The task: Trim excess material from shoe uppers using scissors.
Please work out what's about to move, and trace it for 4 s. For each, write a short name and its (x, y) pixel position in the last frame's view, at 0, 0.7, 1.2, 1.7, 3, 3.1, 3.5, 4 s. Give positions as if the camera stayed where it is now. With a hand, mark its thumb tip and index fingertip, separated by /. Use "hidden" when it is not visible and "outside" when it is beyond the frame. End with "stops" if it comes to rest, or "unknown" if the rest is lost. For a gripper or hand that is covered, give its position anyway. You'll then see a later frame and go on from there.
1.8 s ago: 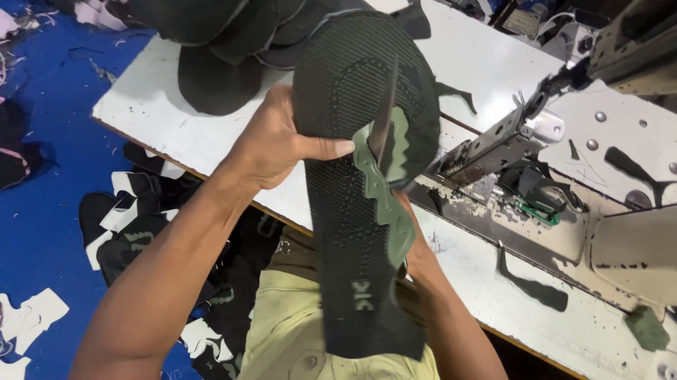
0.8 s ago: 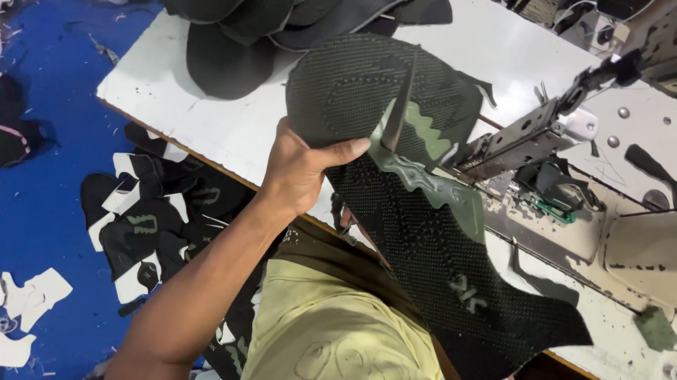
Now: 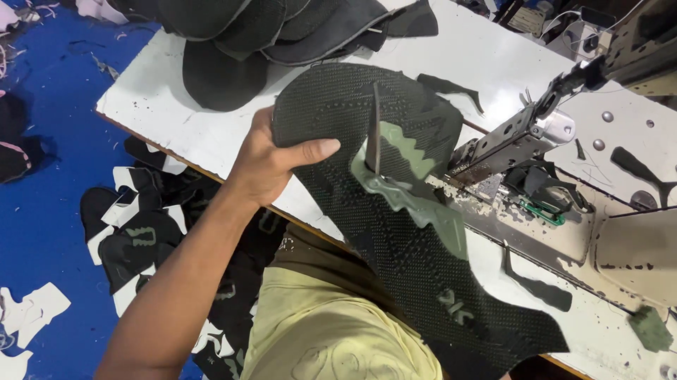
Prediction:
black knit shoe upper with green trim: (391, 195) (434, 179) (404, 185) (394, 170) (357, 149) (348, 146) (361, 151) (345, 149)
large metal scissors: (373, 164) (392, 156) (366, 180) (378, 187) (358, 175) (354, 173) (372, 185) (379, 186)
left hand: (330, 150)/(335, 128) (350, 161)/(347, 138) (336, 167)/(339, 136) (348, 173)/(362, 141) (331, 169)/(325, 145) (326, 168)/(318, 146) (335, 160)/(330, 141) (329, 155)/(326, 138)
right hand: (352, 234)/(341, 227) (358, 224)/(353, 220) (363, 249)/(359, 247) (372, 247)/(367, 244) (362, 245)/(358, 235) (370, 241)/(367, 232) (375, 239)/(372, 231) (380, 242)/(377, 234)

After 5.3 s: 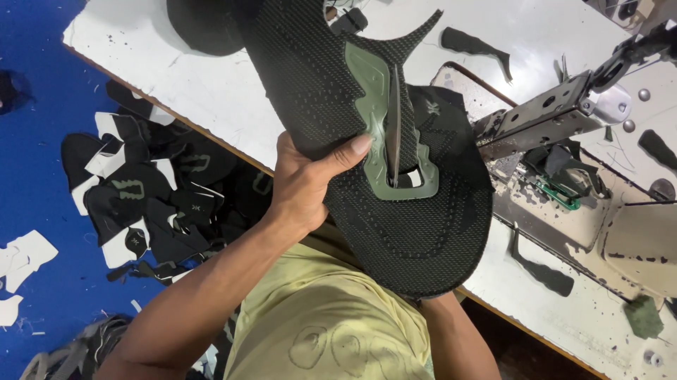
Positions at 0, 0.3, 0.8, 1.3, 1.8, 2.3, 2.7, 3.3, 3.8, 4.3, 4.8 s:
black knit shoe upper with green trim: (376, 148) (376, 152) (378, 151) (370, 155) (375, 153) (385, 150) (374, 66) (419, 119) (431, 121) (421, 126) (411, 100)
large metal scissors: (395, 169) (398, 172) (397, 170) (397, 162) (395, 159) (400, 157) (409, 222) (479, 199) (477, 198) (453, 200) (443, 214)
left hand: (364, 144)/(363, 133) (373, 152)/(371, 142) (377, 156)/(375, 147) (370, 148)/(367, 129) (371, 151)/(369, 131) (379, 147)/(379, 134) (374, 34)/(374, 10) (431, 122)/(436, 100) (439, 145)/(440, 116) (429, 138)/(435, 120) (398, 121)/(398, 104)
right hand: (390, 224)/(387, 218) (390, 223)/(387, 218) (391, 222)/(388, 217) (394, 220)/(390, 217) (396, 220)/(392, 218) (390, 227)/(384, 224) (400, 220)/(393, 219) (461, 245)/(445, 217) (454, 235)/(444, 222) (430, 224)/(428, 229) (427, 249)/(423, 253)

